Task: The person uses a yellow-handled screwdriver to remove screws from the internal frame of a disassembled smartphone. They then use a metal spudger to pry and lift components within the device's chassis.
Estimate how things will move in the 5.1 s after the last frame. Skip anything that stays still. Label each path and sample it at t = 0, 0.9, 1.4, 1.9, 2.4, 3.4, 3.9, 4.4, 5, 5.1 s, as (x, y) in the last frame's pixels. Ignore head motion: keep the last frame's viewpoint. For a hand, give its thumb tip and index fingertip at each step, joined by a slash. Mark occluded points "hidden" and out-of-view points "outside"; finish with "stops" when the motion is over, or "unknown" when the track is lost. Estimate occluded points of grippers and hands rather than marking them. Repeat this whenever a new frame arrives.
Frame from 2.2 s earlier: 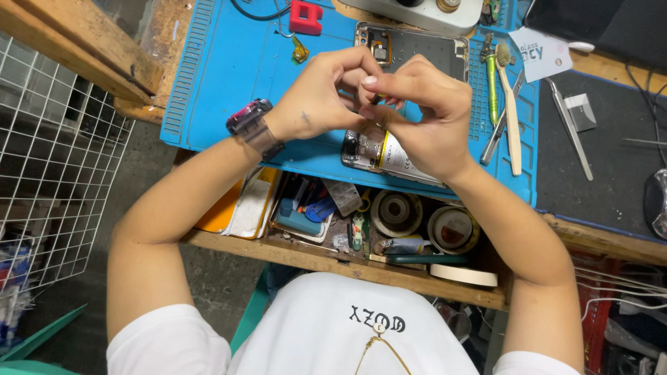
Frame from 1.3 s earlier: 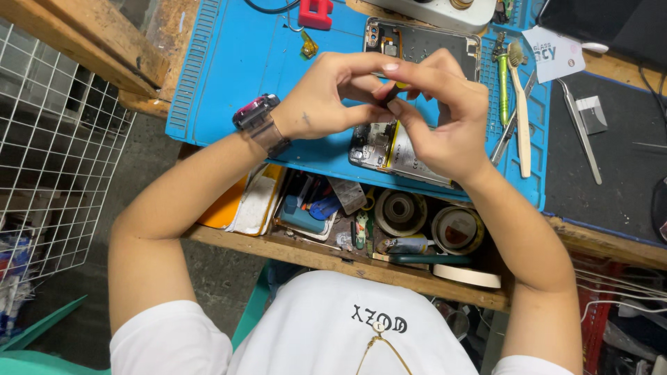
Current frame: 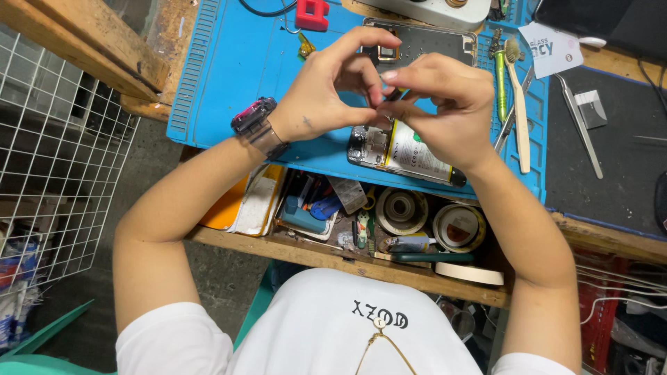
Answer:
black screwdriver with yellow cap: (393, 95) (415, 80) (443, 132) (469, 132) (472, 128) (445, 79) (451, 87) (437, 91) (442, 63) (425, 71)
small silver metal cover plate: (370, 144) (370, 144) (370, 144) (370, 144) (370, 144) (370, 144) (370, 144) (370, 139) (363, 93) (350, 97)
left hand: (382, 122)/(392, 51) (363, 126)/(357, 113) (358, 121)/(355, 109) (420, 56)/(427, 44) (429, 61)/(442, 49) (370, 171)/(389, 114) (371, 175)/(388, 117) (367, 167)/(383, 106) (370, 128)/(382, 71) (356, 124)/(366, 70)
right hand: (383, 105)/(387, 72) (420, 83)/(435, 46) (444, 136)/(468, 109) (476, 136)/(504, 106) (477, 132)/(509, 104) (439, 69)/(448, 42) (446, 64)/(449, 39) (431, 71)/(432, 42) (426, 92)/(411, 82) (400, 131)/(399, 104)

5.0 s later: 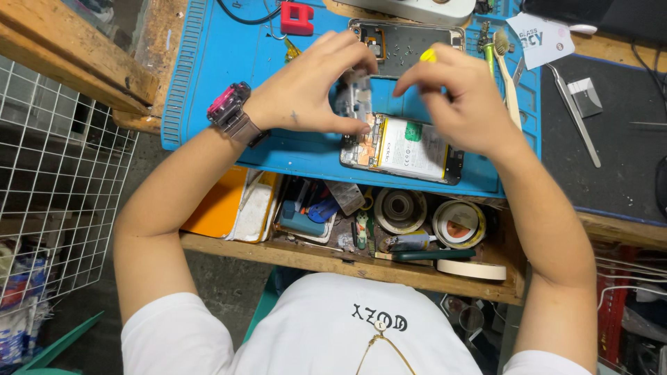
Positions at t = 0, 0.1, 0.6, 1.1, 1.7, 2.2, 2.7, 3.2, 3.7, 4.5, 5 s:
black screwdriver with yellow cap: (429, 65) (414, 73) (409, 86) (541, 73) (508, 113) (503, 144) (519, 154) (500, 134) (500, 152) (475, 145) (478, 150)
opened smartphone chassis with battery: (402, 148) (402, 148) (400, 149) (409, 150) (415, 153) (415, 157) (401, 143) (395, 136) (396, 139) (401, 143) (400, 143)
small silver metal cover plate: (355, 98) (344, 102) (336, 96) (328, 90) stops
left hand: (363, 132)/(371, 75) (350, 128)/(357, 75) (362, 157)/(371, 105) (407, 160)/(431, 122) (413, 187)/(445, 154) (416, 191)/(437, 126) (439, 143)/(433, 117) (432, 127)/(441, 117) (430, 125)/(441, 115) (438, 126)/(444, 110) (438, 125)/(443, 111)
right hand: (416, 93)/(400, 85) (393, 133)/(390, 107) (392, 181)/(390, 113) (535, 53)/(523, 64) (507, 100)/(515, 100) (507, 155)/(505, 141) (508, 157)/(509, 143) (488, 140)/(487, 125) (491, 158)/(491, 143) (483, 148)/(505, 164) (483, 150)/(492, 166)

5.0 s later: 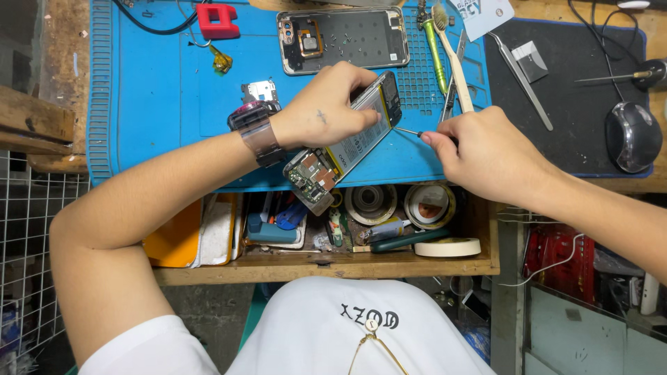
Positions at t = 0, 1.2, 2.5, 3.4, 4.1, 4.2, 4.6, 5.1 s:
black screwdriver with yellow cap: (423, 135) (414, 140) (270, 274) (307, 255) (446, 129) (438, 127) (429, 137) (423, 133)
opened smartphone chassis with battery: (344, 140) (337, 141) (334, 135) (338, 134) (329, 134) stops
left hand: (376, 117)/(382, 99) (368, 121)/(379, 104) (367, 115)/(380, 105) (368, 116)/(379, 106) (361, 116)/(370, 95) (359, 114)/(370, 89) (362, 111)/(376, 80) (361, 109)/(372, 84)
right hand: (427, 136)/(440, 150) (420, 156)/(448, 152) (298, 280)/(220, 269) (326, 259)/(261, 249) (443, 137)/(437, 118) (435, 131)/(429, 116) (420, 142)/(418, 124) (414, 138)/(410, 121)

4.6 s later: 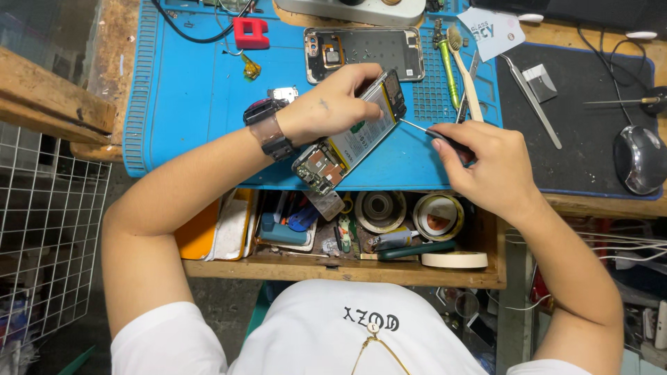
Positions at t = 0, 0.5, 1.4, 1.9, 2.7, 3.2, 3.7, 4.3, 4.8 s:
black screwdriver with yellow cap: (444, 140) (438, 135) (420, 127) (411, 124) (410, 126) (421, 124) (422, 130) (417, 127) (426, 123)
left hand: (382, 114)/(396, 88) (382, 113)/(392, 92) (381, 116)/(386, 100) (380, 115)/(386, 95) (378, 114)/(383, 103) (380, 112)/(389, 100) (379, 115)/(378, 114) (380, 115)/(378, 111) (378, 117)/(389, 108)
right hand: (435, 144)/(433, 128) (429, 140)/(426, 125) (426, 139)/(434, 135) (447, 128)/(430, 114) (428, 128)/(433, 124) (426, 130)/(453, 141) (424, 140)/(449, 145) (454, 124)/(455, 127) (409, 122)/(411, 115)

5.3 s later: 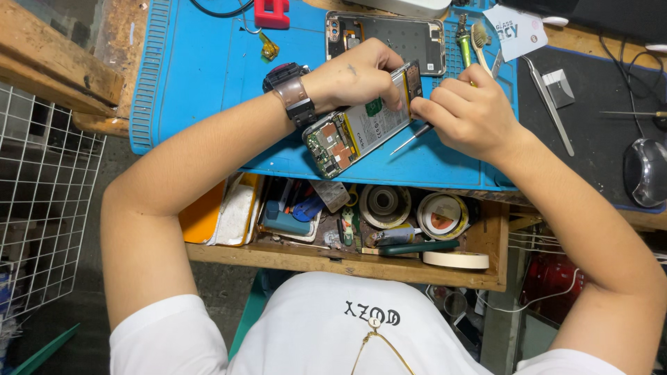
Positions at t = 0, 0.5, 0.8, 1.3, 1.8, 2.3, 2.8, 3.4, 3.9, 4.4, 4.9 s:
black screwdriver with yellow cap: (419, 133) (426, 128) (429, 123) (423, 131) (469, 128) (464, 130) (463, 129) (458, 130) (442, 125) (452, 128) (442, 128)
right hand: (425, 106)/(419, 105) (441, 112)/(431, 108) (430, 119)/(427, 110) (428, 121)/(423, 115) (463, 134)/(462, 118) (457, 131)/(456, 121) (455, 132)/(456, 117) (450, 134)/(450, 129) (449, 128)/(456, 158) (452, 134)/(459, 140) (445, 143)/(471, 148)

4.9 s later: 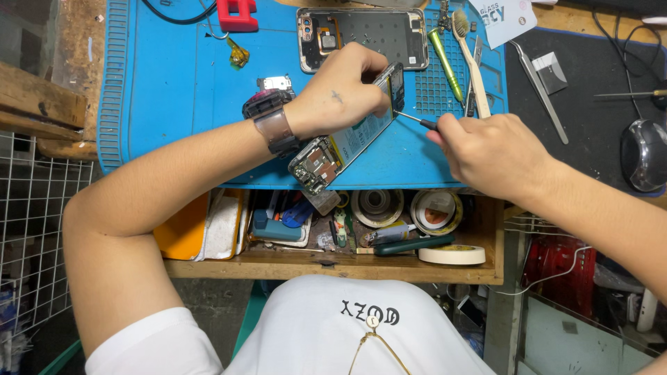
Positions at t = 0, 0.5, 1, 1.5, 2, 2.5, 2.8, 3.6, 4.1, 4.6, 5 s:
black screwdriver with yellow cap: (426, 124) (421, 124) (424, 120) (426, 122) (418, 121) (418, 118) (417, 118) (445, 110) (433, 159) (427, 160) (433, 151)
opened smartphone chassis with battery: (348, 130) (346, 128) (347, 130) (347, 132) (347, 133) (348, 133) (346, 130) (342, 128) (349, 144) stops
left hand: (383, 107)/(379, 97) (381, 106)/(381, 95) (385, 96)/(377, 88) (382, 98)/(371, 93) (381, 99)/(373, 89) (383, 99)/(376, 85) (381, 96)/(375, 85) (383, 112)/(396, 100) (391, 137)/(405, 129) (393, 136)/(398, 130) (389, 135)/(398, 128)
right hand: (430, 140)/(458, 144) (454, 132)/(458, 130) (432, 123)/(439, 154) (429, 126)/(436, 132) (426, 137)/(449, 139) (466, 109)/(464, 108) (456, 113)/(453, 111) (474, 110)/(477, 105) (406, 154)/(415, 140) (405, 150)/(411, 145) (410, 148)/(418, 139)

